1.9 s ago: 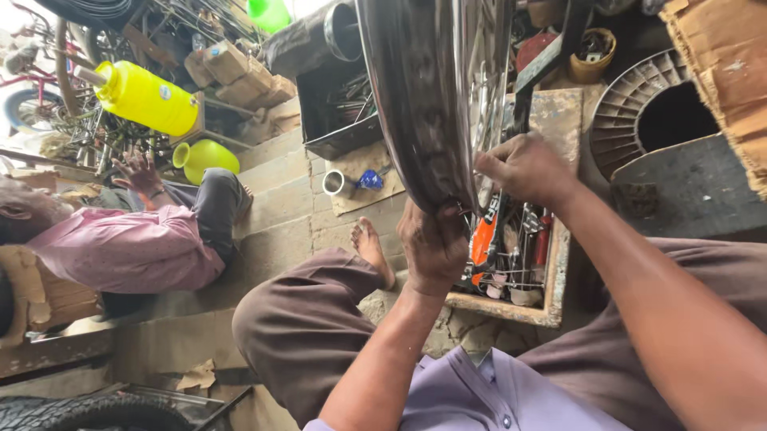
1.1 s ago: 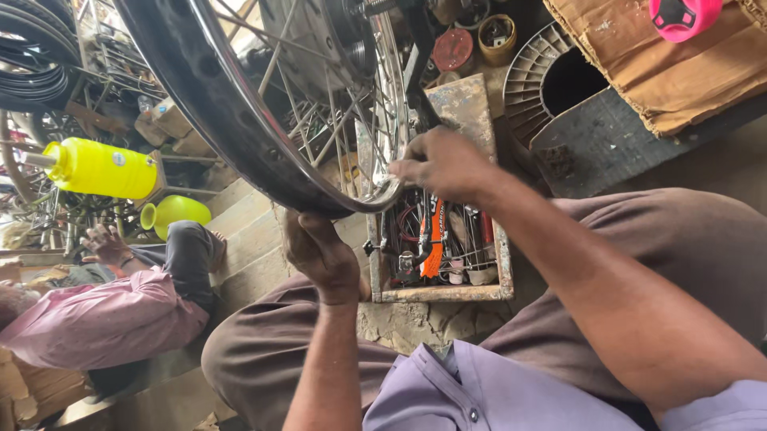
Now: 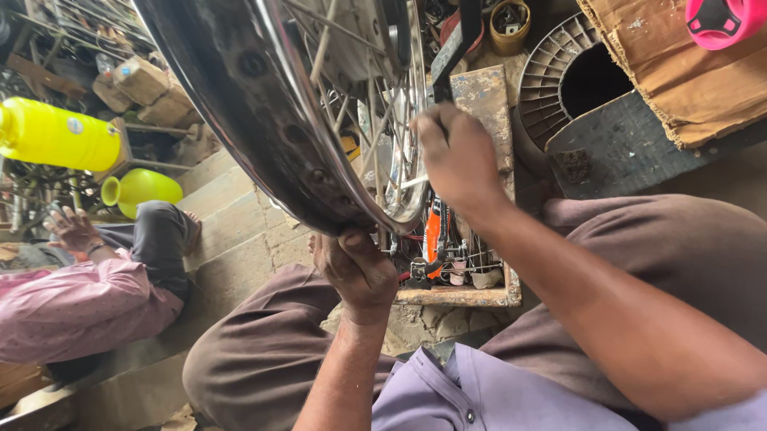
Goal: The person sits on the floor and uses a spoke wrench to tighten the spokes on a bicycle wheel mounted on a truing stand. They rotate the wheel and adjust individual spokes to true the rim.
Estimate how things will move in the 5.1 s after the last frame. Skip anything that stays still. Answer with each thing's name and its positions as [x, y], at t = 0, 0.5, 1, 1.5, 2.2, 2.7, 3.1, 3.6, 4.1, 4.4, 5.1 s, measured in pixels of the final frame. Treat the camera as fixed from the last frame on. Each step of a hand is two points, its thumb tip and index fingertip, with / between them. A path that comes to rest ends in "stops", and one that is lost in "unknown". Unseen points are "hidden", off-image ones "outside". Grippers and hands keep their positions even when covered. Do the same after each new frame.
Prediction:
chrome spoked wheel: [306, 90] [277, 78] [284, 75] [270, 66] [347, 89] [372, 89] [370, 92] [360, 102] [346, 114] [343, 118] [340, 124]
small metal spoke wrench: [413, 182] [408, 175] [407, 167] [405, 142] [481, 127] [452, 129] [439, 131] [434, 135] stops
left hand: [353, 229]/[365, 213] [354, 242]/[371, 222] [351, 234]/[370, 219] [332, 228]/[346, 217] [369, 239]/[369, 224] [375, 244]/[381, 245] [379, 244]/[381, 245] [387, 241]/[375, 226] [379, 229]/[369, 219] stops
right hand: [420, 122]/[417, 128] [409, 106]/[416, 112] [415, 94]/[420, 103] [415, 105]/[423, 128] [477, 133]/[473, 125] [452, 138]/[462, 128] [444, 141]/[455, 140] [439, 146]/[447, 144] stops

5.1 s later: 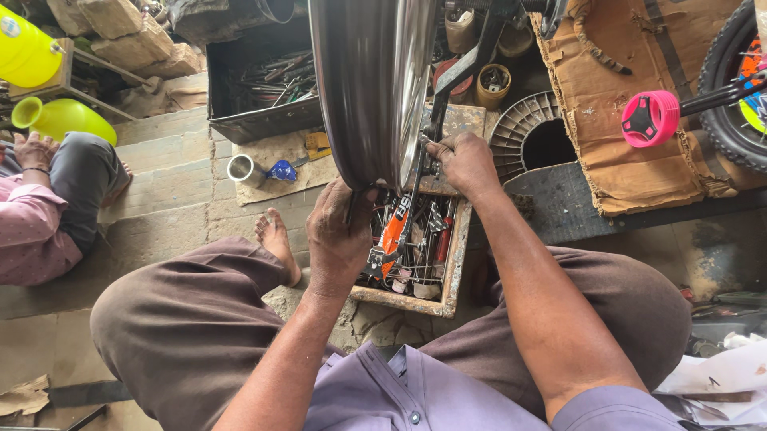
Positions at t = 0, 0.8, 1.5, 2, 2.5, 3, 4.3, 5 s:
left hand: [371, 190]/[366, 177] [371, 187]/[369, 175] [374, 189]/[367, 177] [371, 188]/[366, 180] [369, 186]/[362, 168] [363, 178]/[362, 166] [368, 188]/[371, 183] [354, 144]/[342, 132]

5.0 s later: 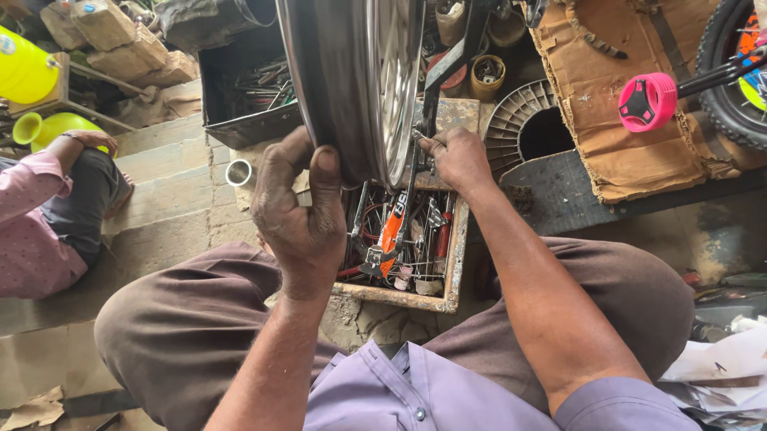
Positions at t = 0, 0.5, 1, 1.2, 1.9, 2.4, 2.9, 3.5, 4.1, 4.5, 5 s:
chrome spoked wheel: [354, 81] [355, 84] [351, 83] [350, 86] [335, 43] [309, 43] [321, 56] [304, 35] [304, 31] [316, 24] [334, 12]
small metal spoke wrench: [418, 134] [419, 136] [417, 133] [417, 136] [407, 146] [398, 155] [402, 164] [419, 127] [397, 150] [442, 129] [416, 147]
left hand: [332, 146]/[323, 134] [362, 180]/[361, 168] [361, 189]/[361, 183] [359, 188]/[360, 177] [366, 142]/[360, 108] [377, 123]/[388, 121] [394, 134]/[401, 141] [370, 126]/[383, 129] [368, 120]/[382, 128] [383, 135]/[391, 140] [367, 118]/[372, 100]
right hand: [420, 145]/[425, 143] [422, 146]/[427, 147] [422, 146]/[422, 144] [421, 148]/[423, 146] [414, 140]/[413, 147] [396, 142]/[397, 151] [419, 126]/[414, 142] [432, 115]/[430, 103] [423, 133]/[406, 132] [454, 112]/[451, 104] [431, 138]/[427, 121]

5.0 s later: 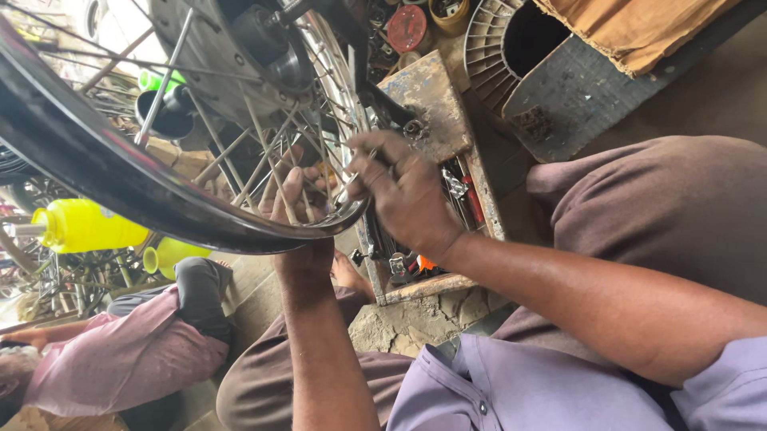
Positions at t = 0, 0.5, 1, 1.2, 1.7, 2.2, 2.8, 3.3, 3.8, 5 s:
chrome spoked wheel: [204, 108] [196, 115] [195, 119] [191, 116] [201, 116] [201, 125] [202, 133] [210, 128] [207, 136] [291, 153]
small metal spoke wrench: [351, 180] [353, 170] [359, 176] [361, 178] [348, 166] [356, 179] [350, 193] [379, 108] hidden hidden
left hand: [295, 177]/[296, 152] [294, 179]/[299, 160] [291, 182]/[298, 167] [287, 182]/[295, 170] [291, 191]/[297, 172] [289, 181]/[298, 171] [291, 179]/[301, 172] [293, 193]/[299, 174] [288, 181]/[310, 149] [327, 186]/[338, 161]
right hand: [359, 163]/[349, 147] [369, 150]/[357, 131] [359, 173]/[329, 162] [355, 159]/[352, 138] [349, 140]/[344, 139] [355, 149]/[344, 147] [355, 174]/[348, 152] [368, 82]/[369, 74] [344, 160]/[341, 149] [385, 186]/[392, 177]

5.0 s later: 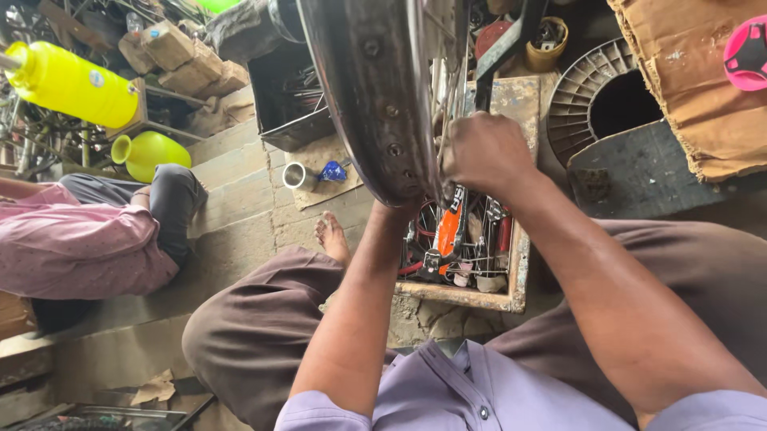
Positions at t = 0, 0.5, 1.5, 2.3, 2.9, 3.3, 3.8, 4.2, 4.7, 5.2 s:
chrome spoked wheel: [383, 86] [392, 88] hidden [407, 84] [389, 97] [384, 98] [382, 100] [380, 101] stops
small metal spoke wrench: hidden [460, 157] [483, 125] [461, 132] [458, 132] [453, 130] stops
left hand: [406, 133]/[422, 115] [393, 141]/[407, 120] unknown
right hand: [455, 157]/[464, 151] [461, 112]/[449, 131] [474, 113]/[474, 113] [461, 138]/[465, 133] [460, 138]/[465, 137] stops

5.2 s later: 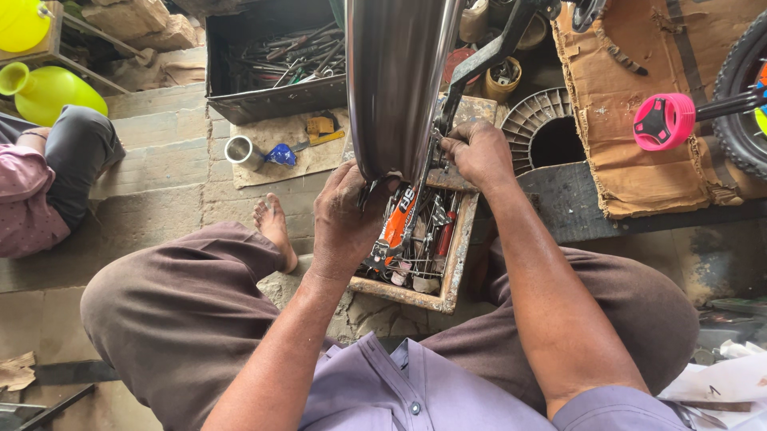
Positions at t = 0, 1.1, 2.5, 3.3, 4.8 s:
chrome spoked wheel: [398, 84] [399, 79] [349, 18] [361, 21] [343, 27]
small metal spoke wrench: [437, 135] [439, 133] [428, 138] [427, 152] hidden
left hand: [391, 179]/[388, 166] [375, 126]/[370, 120] [383, 115]/[397, 107] [411, 128]/[409, 138] [402, 124]/[402, 132]
right hand: [443, 144]/[444, 145] [444, 140]/[447, 141] [435, 134]/[435, 134] [452, 113]/[441, 128] [449, 142]/[432, 130]

